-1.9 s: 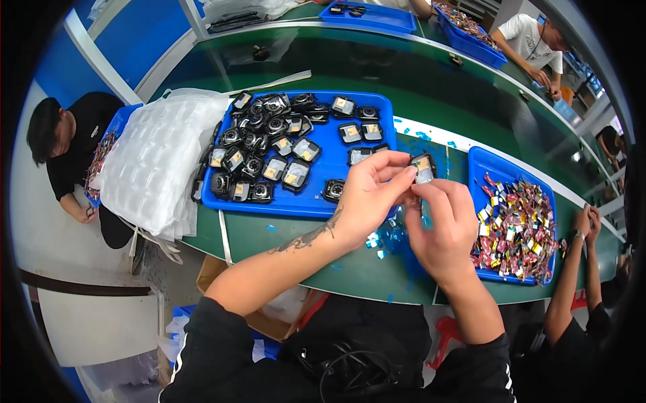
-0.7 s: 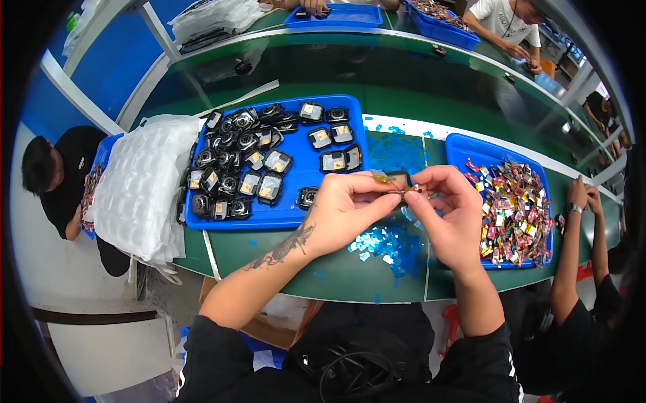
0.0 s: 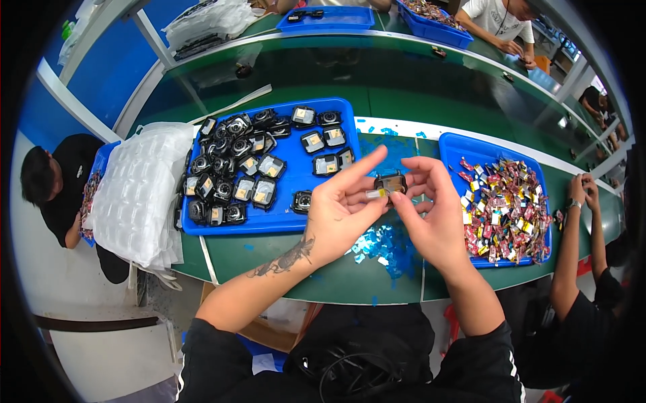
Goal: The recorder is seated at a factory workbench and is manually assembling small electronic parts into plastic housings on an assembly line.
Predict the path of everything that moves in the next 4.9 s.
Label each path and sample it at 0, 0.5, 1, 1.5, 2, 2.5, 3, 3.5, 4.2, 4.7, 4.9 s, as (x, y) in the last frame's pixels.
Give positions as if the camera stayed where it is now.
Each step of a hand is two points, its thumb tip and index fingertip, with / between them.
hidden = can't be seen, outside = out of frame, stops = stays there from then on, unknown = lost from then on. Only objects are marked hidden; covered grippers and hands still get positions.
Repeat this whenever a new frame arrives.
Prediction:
black plastic housing with circuit board: (390, 185) (409, 99) (458, 117) stops
black plastic housing: (313, 142) (313, 142) (341, 153) (374, 168) (374, 201) (379, 175) (393, 183) (398, 185) (405, 198) (384, 166) (389, 170)
red circuit board with battery: hidden hidden hidden (414, 185) (397, 197) (422, 198) (402, 202) (400, 206) (396, 223) (383, 197) (391, 201)
left hand: (386, 202)/(378, 149) (326, 164)/(320, 146) (315, 161)/(310, 150) (381, 189)/(392, 177) (398, 213)/(399, 206) (378, 192)/(378, 152) (388, 203)/(394, 167) (388, 209)/(399, 170) (388, 214)/(403, 178) (378, 185)/(390, 164) (381, 190)/(396, 171)
right hand: (395, 197)/(407, 166) (399, 110)/(410, 96) (458, 144)/(459, 139) (445, 183)/(444, 175) (405, 192)/(395, 185) (421, 192)/(424, 186) (399, 198)/(400, 189) (400, 200)/(401, 193) (399, 202)/(426, 188) (392, 212)/(399, 191) (397, 207)/(409, 188)

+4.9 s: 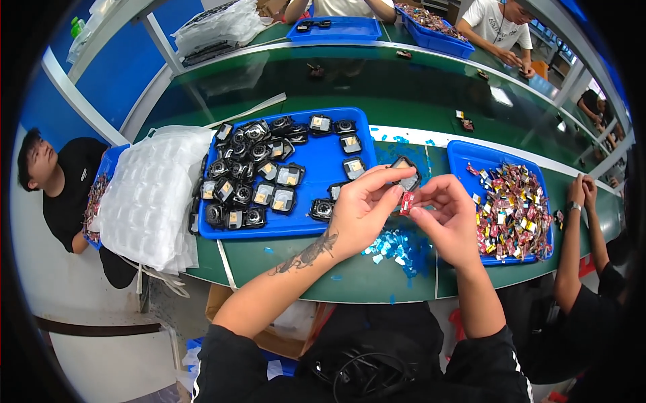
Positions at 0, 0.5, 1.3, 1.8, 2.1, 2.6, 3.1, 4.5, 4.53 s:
black plastic housing: (405, 173) (411, 176) (413, 200) (403, 202) (404, 194) (411, 192) (397, 193) (452, 116) (452, 116)
red circuit board with battery: (407, 203) (407, 203) (423, 224) (415, 215) (413, 210) (414, 210) (399, 209) (456, 120) (456, 120)
left hand: (397, 192)/(411, 175) (391, 199)/(410, 178) (396, 227)/(402, 216) (397, 222)/(392, 219) (400, 214)/(403, 204) (400, 212)/(411, 194) (404, 207)/(403, 163) (382, 185)/(393, 165) (383, 189)/(400, 170)
right hand: (412, 208)/(423, 190) (411, 215)/(430, 206) (418, 219)/(411, 216) (414, 211)/(415, 207) (415, 210)/(417, 198) (414, 204)/(423, 188) (413, 205)/(416, 175) (473, 161)/(470, 149) (468, 163)/(463, 152)

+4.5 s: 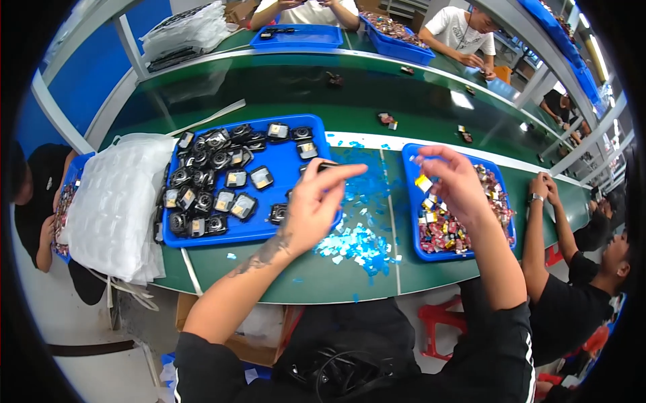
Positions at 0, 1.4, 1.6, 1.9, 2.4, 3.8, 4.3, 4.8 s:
black plastic housing: (326, 169) (361, 205) (362, 206) (359, 200) (348, 186) (343, 187) (344, 174) (352, 175)
red circuit board with battery: (421, 169) (376, 223) (374, 222) (372, 213) (370, 209) (369, 209) (381, 187) (355, 191)
left hand: (342, 190)/(358, 172) (369, 226)/(364, 220) (368, 225)/(365, 217) (364, 220)/(363, 212) (364, 214)/(359, 207) (363, 209)/(357, 204) (360, 194)/(367, 172) (349, 185)/(354, 157)
right hand: (425, 163)/(421, 153) (379, 230)/(378, 224) (376, 223)/(377, 223) (374, 214)/(378, 212) (394, 203)/(397, 201) (369, 201)/(367, 189) (391, 184)/(384, 177) (363, 191)/(359, 180)

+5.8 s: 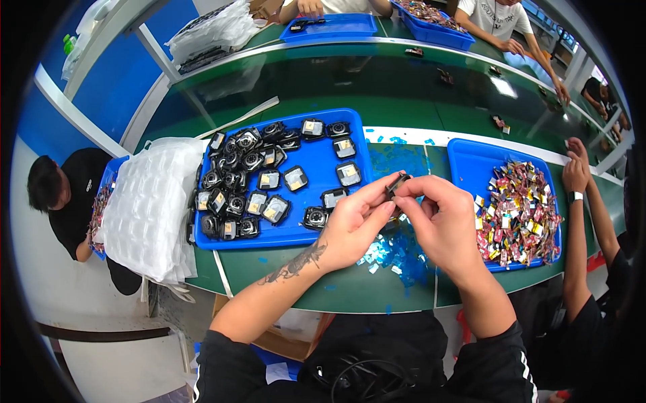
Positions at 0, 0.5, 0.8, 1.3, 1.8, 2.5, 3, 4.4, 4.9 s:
black plastic housing: (397, 185) (398, 184) (385, 172) (390, 194) (390, 193) (391, 189) (391, 192) hidden (440, 108)
red circuit board with battery: (395, 207) (409, 211) (392, 195) (401, 212) (395, 206) (385, 199) (381, 202) hidden (434, 104)
black plastic housing: (295, 179) (295, 179) (295, 179) (295, 179) (295, 179) (295, 179) (295, 179) (295, 179) (308, 184)
left hand: (391, 206)/(399, 174) (387, 196)/(392, 161) (376, 190)/(390, 167) (386, 214)/(394, 204) (392, 210)/(398, 203) (390, 205)/(399, 178) (390, 207)/(401, 176) unknown
right hand: (406, 200)/(406, 192) (412, 183)/(426, 183) (401, 202)/(403, 191) (410, 193)/(412, 205) (404, 201)/(410, 185) (405, 194)/(418, 177) (405, 199)/(418, 177) (368, 112)/(375, 105) (306, 186)/(314, 166)

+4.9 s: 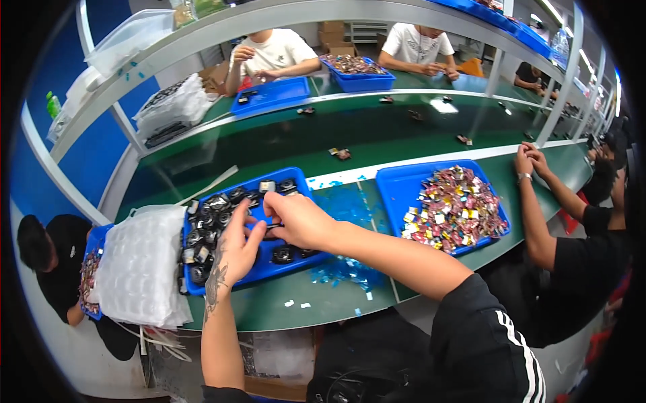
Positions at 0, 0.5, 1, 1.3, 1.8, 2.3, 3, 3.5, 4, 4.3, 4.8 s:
black plastic housing: (273, 230) (334, 221) (320, 226) (321, 218) (338, 224) (327, 224) (330, 227) (338, 233) (335, 230) stops
red circuit board with battery: hidden hidden (432, 185) (428, 186) (369, 225) (356, 230) (348, 236) (354, 240) (354, 241) (358, 247) (362, 245)
left hand: (261, 223)/(255, 208) (337, 214)/(338, 216) (324, 216)/(322, 213) (334, 223)/(333, 200) (360, 247)/(360, 232) (347, 236)/(350, 232) (350, 244)/(348, 238) (350, 247)/(349, 240) (354, 249)/(352, 243) (354, 247)/(352, 241) (355, 251)/(353, 246)
right hand: (272, 231)/(275, 215) (438, 189)/(443, 182) (439, 184)/(443, 181) (432, 181)/(435, 184) (387, 216)/(378, 219) (363, 228)/(358, 229) (355, 230)/(358, 230) (356, 226)/(359, 234) (359, 235)/(359, 235) (359, 237)/(361, 235) (367, 238)/(365, 242)

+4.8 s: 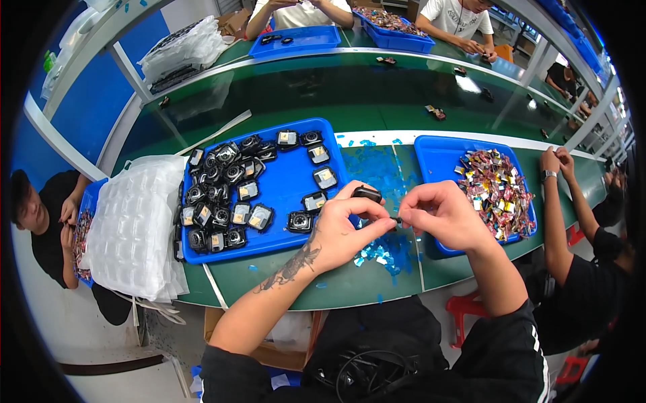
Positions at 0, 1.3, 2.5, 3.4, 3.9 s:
black plastic housing: (366, 194) (360, 188) (386, 192) (382, 186) (386, 192)
red circuit board with battery: (397, 221) (391, 213) (383, 204) (378, 202) (377, 217)
left hand: (388, 227)/(385, 221) (381, 207)/(380, 203) (377, 206)/(382, 177) (375, 206)/(381, 177) (372, 202)/(380, 175)
right hand: (405, 213)/(401, 217) (395, 199)/(390, 192) (388, 199)/(389, 191) (385, 199)/(386, 193) (386, 194)/(411, 193)

